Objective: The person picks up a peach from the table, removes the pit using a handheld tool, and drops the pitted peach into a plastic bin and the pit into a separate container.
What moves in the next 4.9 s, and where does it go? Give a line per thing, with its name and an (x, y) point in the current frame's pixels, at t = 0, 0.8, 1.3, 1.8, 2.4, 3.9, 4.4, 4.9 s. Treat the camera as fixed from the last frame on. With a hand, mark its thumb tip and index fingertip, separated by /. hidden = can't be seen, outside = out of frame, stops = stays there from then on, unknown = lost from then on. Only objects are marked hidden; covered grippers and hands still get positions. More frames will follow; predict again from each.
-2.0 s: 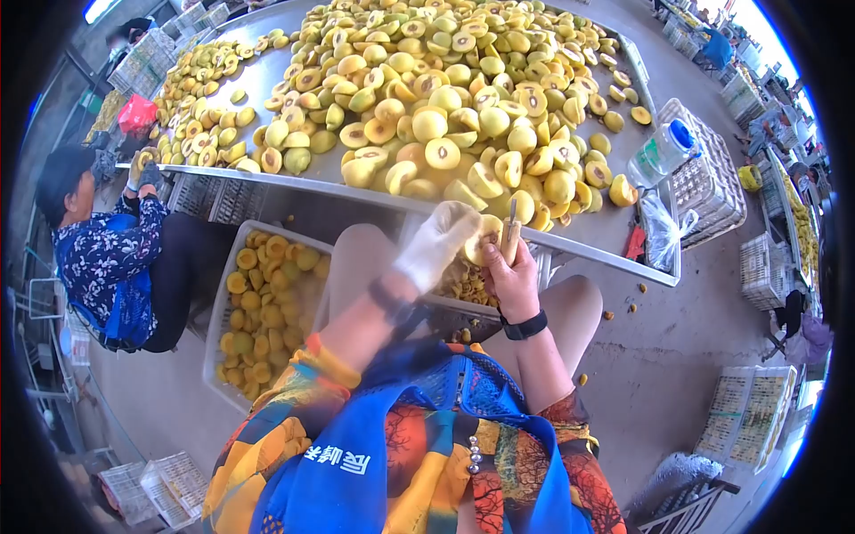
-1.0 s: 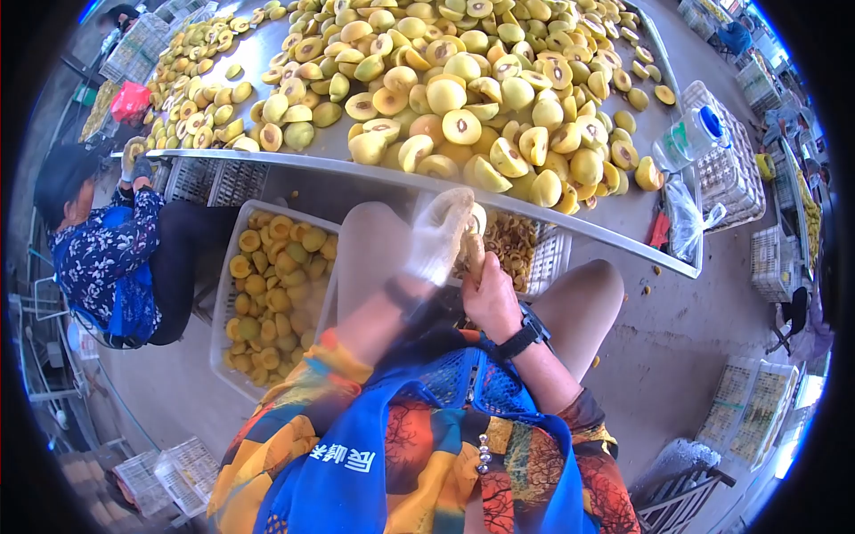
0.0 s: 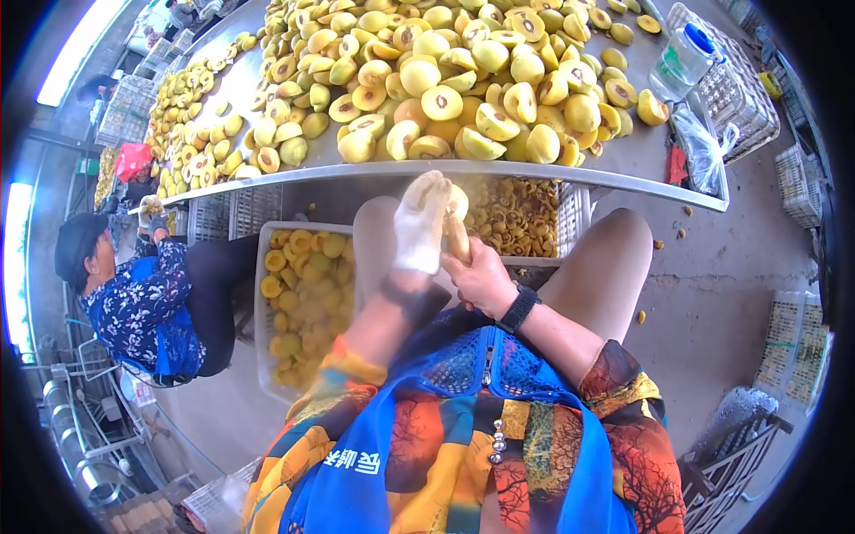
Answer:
wooden-handled pitting tool: (457, 236) (454, 241) (450, 239) (450, 248) (439, 241) (456, 188) (444, 226) (443, 236)
yellow peach half: (454, 203) (451, 212) (449, 206) (448, 219) (441, 208) hidden hidden hidden
yellow peach half: (357, 146) (357, 146) (357, 146) (357, 146) (357, 146) (429, 203) (417, 209) (435, 208)
left hand: (443, 184)/(443, 180) (439, 176)/(451, 187) (436, 171)/(448, 182) (432, 181)/(447, 192) (415, 173)/(440, 186) (411, 220)/(406, 160) (367, 180)/(400, 182) (406, 180)/(422, 180)
right hand: (445, 256)/(453, 254) (453, 261)/(457, 253) (449, 270)/(448, 266) (443, 284)/(441, 274) (432, 276)/(426, 265) (436, 198)/(435, 186) (433, 249)/(449, 232) (445, 263)/(455, 251)

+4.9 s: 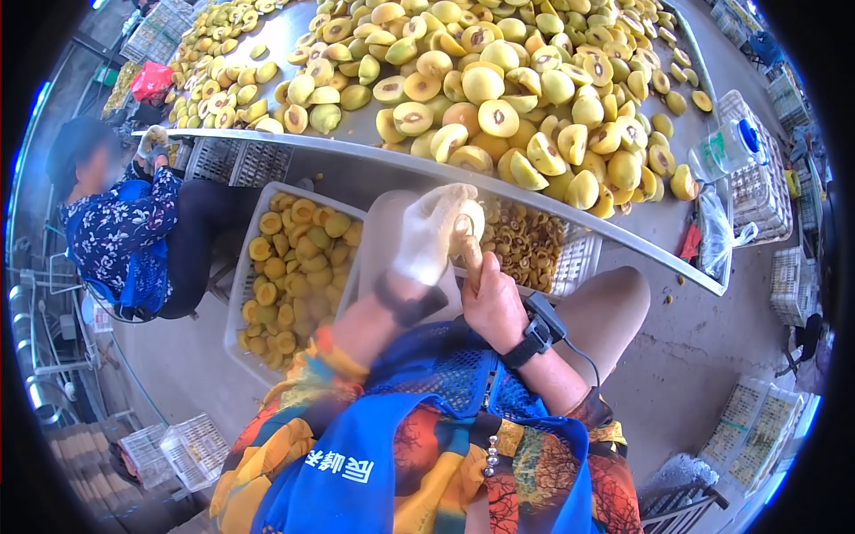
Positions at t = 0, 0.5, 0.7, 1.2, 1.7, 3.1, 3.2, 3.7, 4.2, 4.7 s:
wooden-handled pitting tool: (472, 254) (471, 248) (469, 255) (474, 244) (514, 238) (479, 262) (485, 255) (481, 268) (474, 264) (462, 255)
yellow peach half: (466, 222) (466, 216) (465, 228) (463, 215) (467, 216) (488, 229) (491, 224) (487, 233) (487, 236) (479, 221)
left hand: (457, 190)/(469, 193) (471, 184)/(481, 200) (480, 187)/(484, 214) (456, 178)/(470, 188) (456, 177)/(473, 183) (509, 199)/(508, 209) (510, 193)/(512, 201) (492, 194)/(496, 212) (495, 196)/(499, 219) (452, 179)/(473, 202)
right hand: (467, 281)/(479, 272) (470, 277)/(476, 263) (468, 284)/(476, 274) (469, 264)/(479, 251) (497, 247)/(512, 245) (468, 278)/(471, 274) (470, 277)/(472, 274) (458, 297)/(463, 286) (454, 299)/(454, 286) (444, 286)/(447, 278)

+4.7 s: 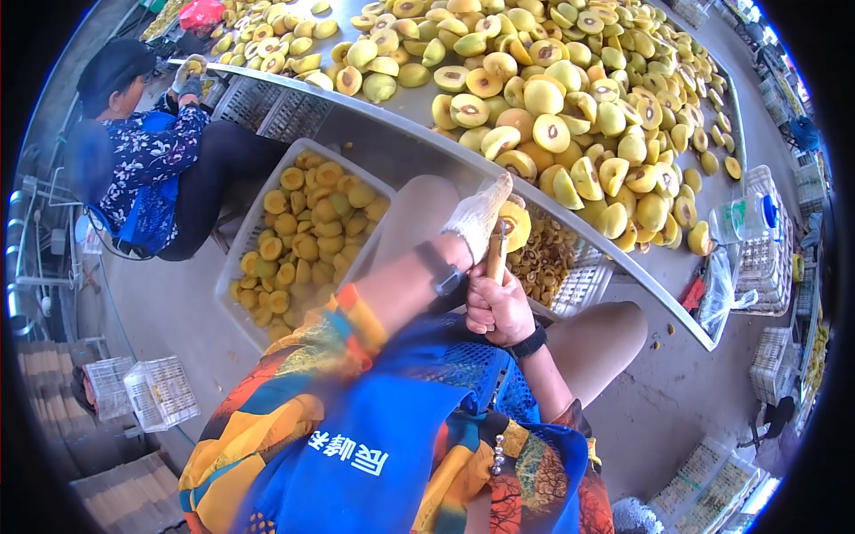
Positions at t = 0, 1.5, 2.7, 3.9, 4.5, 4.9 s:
wooden-handled pitting tool: (497, 254) (539, 269) (543, 238) (505, 261) (503, 253) (505, 266)
yellow peach half: (500, 142) (500, 142) (513, 217) (516, 229) (510, 228) (521, 236)
left hand: (502, 179)/(514, 206) (504, 178)/(498, 164) (512, 182)/(521, 191) (538, 192)/(532, 215) (524, 185)/(526, 208) (536, 193)/(535, 214)
right hand: (473, 280)/(476, 272) (520, 279)/(534, 282) (522, 239)/(549, 230) (486, 283)/(488, 273) (478, 288)/(477, 274) (478, 302)/(477, 286)

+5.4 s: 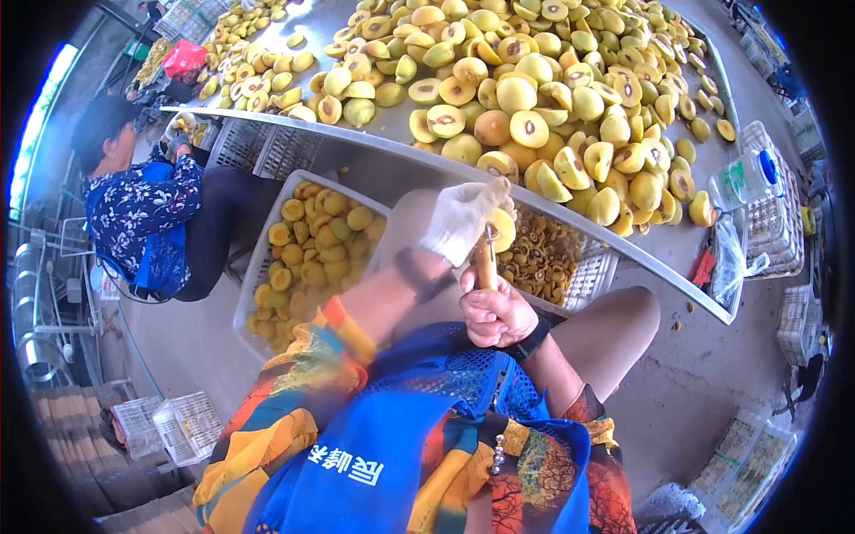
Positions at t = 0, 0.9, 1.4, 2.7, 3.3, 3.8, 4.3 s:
wooden-handled pitting tool: (485, 262) (502, 279) (547, 214) (541, 257) (513, 242) (508, 256) (508, 255)
yellow peach half: (446, 120) (446, 111) (515, 213) (494, 263) (498, 219) (510, 222) (516, 220)
left hand: (498, 179)/(502, 201) (455, 135)/(457, 108) (510, 234)/(525, 178) (519, 214)/(519, 248) (476, 183)/(496, 187) (500, 202)/(511, 199) (504, 194)/(518, 195)
right hand: (473, 297)/(467, 285) (494, 294)/(510, 287) (525, 216)/(522, 208) (514, 277)/(538, 240) (494, 255)/(515, 255) (494, 273)/(506, 267) (496, 268)/(500, 261)

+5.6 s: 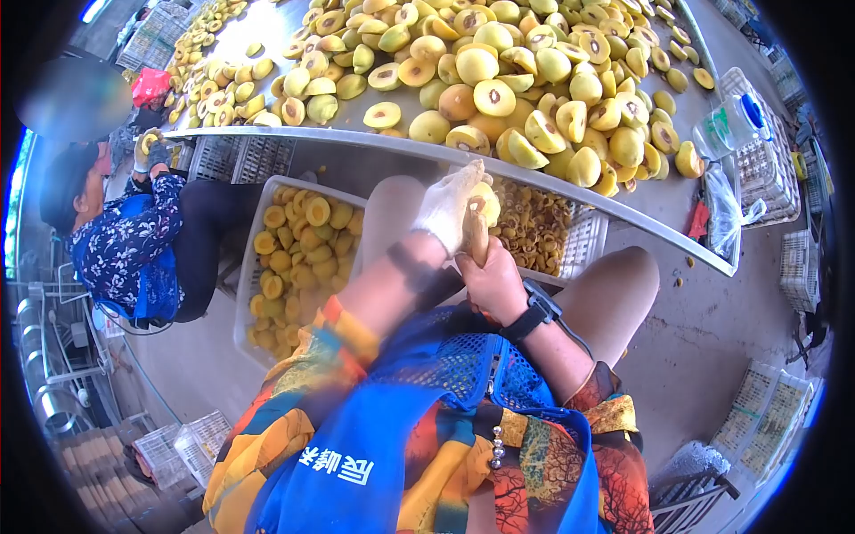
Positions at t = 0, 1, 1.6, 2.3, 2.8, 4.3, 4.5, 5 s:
wooden-handled pitting tool: (477, 234) (477, 245) (474, 248) (475, 253) (473, 259) (482, 250) (509, 229) (529, 219)
yellow peach half: (482, 206) (479, 211) (480, 214) (478, 224) (474, 226) hidden hidden hidden
yellow peach half: (382, 115) (382, 115) (382, 115) (382, 115) (382, 115) (391, 112) (403, 107) (496, 214)
left hand: (476, 164)/(486, 180) (475, 172)/(485, 184) (478, 180)/(482, 184) (480, 192)/(486, 196) (478, 196)/(483, 202) (402, 121)/(391, 104) (414, 122)/(409, 103) (495, 232)/(505, 181)
right hand: (460, 252)/(469, 249) (463, 268)/(465, 265) (456, 280)/(457, 268) (456, 276)/(462, 273) (455, 282)/(462, 277) (473, 267)/(485, 249) (488, 241)/(500, 230) (507, 216)/(501, 216)

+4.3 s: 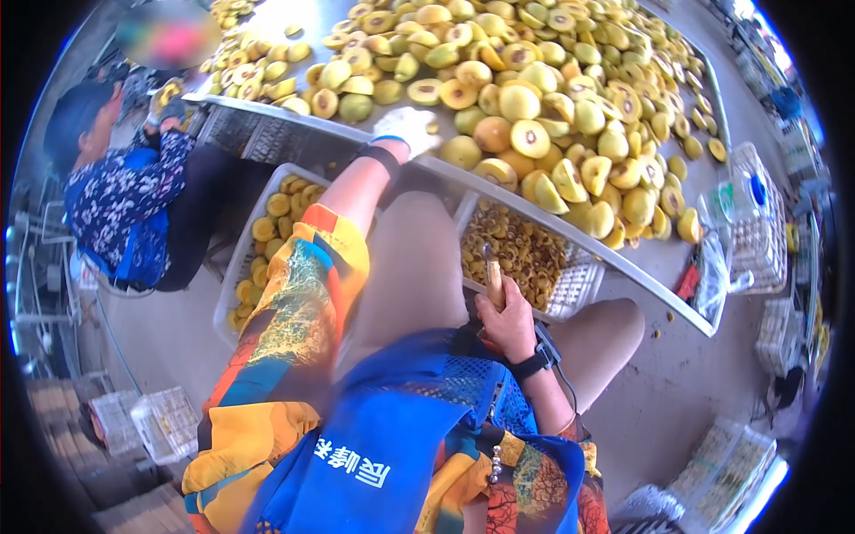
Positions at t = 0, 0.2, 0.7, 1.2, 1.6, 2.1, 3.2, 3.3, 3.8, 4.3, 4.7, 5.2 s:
wooden-handled pitting tool: (493, 280) (524, 266) (548, 261) (517, 269) (500, 273) (493, 276) (509, 269) (507, 261) (498, 236) (537, 229) (489, 283) (504, 263)
yellow peach half: (427, 128) (448, 127) (533, 258) (512, 243) (515, 245) (504, 244) hidden hidden hidden hidden hidden hidden
yellow peach half: (460, 152) (460, 152) (460, 152) (460, 152) (460, 152) (460, 152) (461, 139) (463, 134) (448, 169) (495, 242) (496, 243) (486, 224)
left hand: (438, 140)/(429, 120) (453, 145)/(451, 124) (525, 270)/(535, 223) (495, 205)/(512, 213) (507, 215)/(515, 220) (505, 218)/(506, 217) (475, 152)/(474, 139) (472, 149)/(470, 136) (431, 128)/(462, 142) (511, 196)/(524, 218) (500, 216)/(511, 226) (480, 185)/(495, 197)
right hand: (482, 295)/(495, 279) (505, 274)/(515, 265) (532, 256)/(523, 254) (507, 286)/(519, 285) (492, 295)/(505, 293) (476, 295)/(473, 289) (493, 286)/(508, 287) (491, 280)/(506, 281) (486, 258)/(502, 237) (514, 240)/(526, 228) (481, 292)/(483, 277) (492, 283)/(509, 274)

